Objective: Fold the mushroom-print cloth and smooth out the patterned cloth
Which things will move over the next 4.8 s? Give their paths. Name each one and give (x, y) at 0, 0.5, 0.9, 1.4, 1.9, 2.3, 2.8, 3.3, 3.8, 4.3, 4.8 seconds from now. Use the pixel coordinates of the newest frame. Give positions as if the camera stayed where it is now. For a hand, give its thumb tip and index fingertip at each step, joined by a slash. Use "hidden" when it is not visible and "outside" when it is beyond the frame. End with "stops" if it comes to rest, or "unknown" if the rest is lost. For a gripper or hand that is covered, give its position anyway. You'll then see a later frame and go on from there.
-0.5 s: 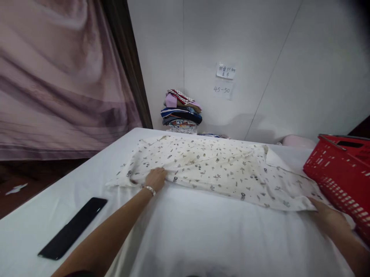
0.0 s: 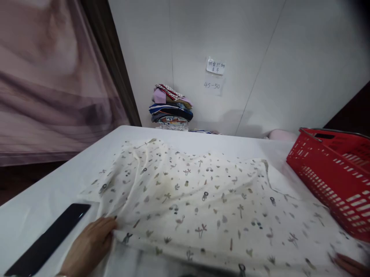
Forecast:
white patterned cloth garment: (205, 204) (186, 202) (182, 195) (184, 197) (185, 196) (191, 199) (193, 201) (194, 201) (190, 193) (199, 186) (202, 193)
left hand: (112, 230)/(120, 229) (143, 214)/(150, 211) (214, 215)/(216, 220) (238, 219)/(239, 217) (233, 216)/(229, 205) (250, 218)/(247, 215) (252, 244)/(251, 236) (258, 242)/(261, 245) (255, 235)/(264, 220) (270, 230)/(276, 235) (232, 198)/(241, 202)

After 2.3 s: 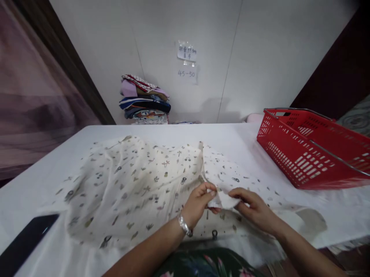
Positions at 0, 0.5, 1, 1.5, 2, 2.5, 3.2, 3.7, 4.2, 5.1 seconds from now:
white patterned cloth garment: (171, 189) (173, 190) (173, 189) (167, 183) (174, 175) (179, 181) (171, 201) (207, 199) stops
left hand: (217, 192)/(217, 190) (219, 213)/(219, 206) (223, 209)/(227, 211) (221, 205)/(228, 191) (233, 198)/(237, 201) (206, 180)/(213, 181) (200, 175)/(197, 181) (197, 176)/(186, 182) (206, 186)/(210, 174) (204, 189)/(195, 191)
right hand: (238, 203)/(231, 197) (230, 199)/(226, 202) (229, 215)/(217, 202) (239, 216)/(226, 203) (283, 217)/(269, 213) outside (249, 200)/(236, 182) (330, 133)/(332, 127) (353, 142)/(355, 134) (352, 156)/(352, 153)

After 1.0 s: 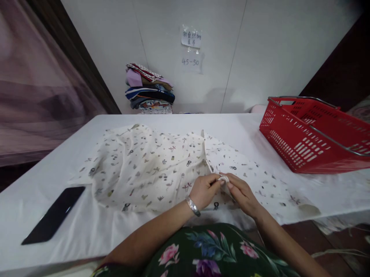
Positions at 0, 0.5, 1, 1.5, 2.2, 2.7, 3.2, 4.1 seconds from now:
white patterned cloth garment: (179, 169) (178, 161) (186, 153) (188, 158) (179, 178) (210, 178) stops
left hand: (223, 181)/(226, 184) (222, 178)/(228, 167) (232, 173)/(236, 175) (209, 161)/(215, 162) (203, 155)/(200, 160) (201, 156)/(191, 162) (209, 165)/(213, 156) (207, 164)/(200, 166)
right hand: (228, 185)/(218, 176) (237, 186)/(226, 175) (274, 184)/(262, 181) (368, 187)/(356, 182) (246, 174)/(236, 160) (327, 116)/(330, 110) (347, 124)/(350, 117) (345, 137)/(345, 134)

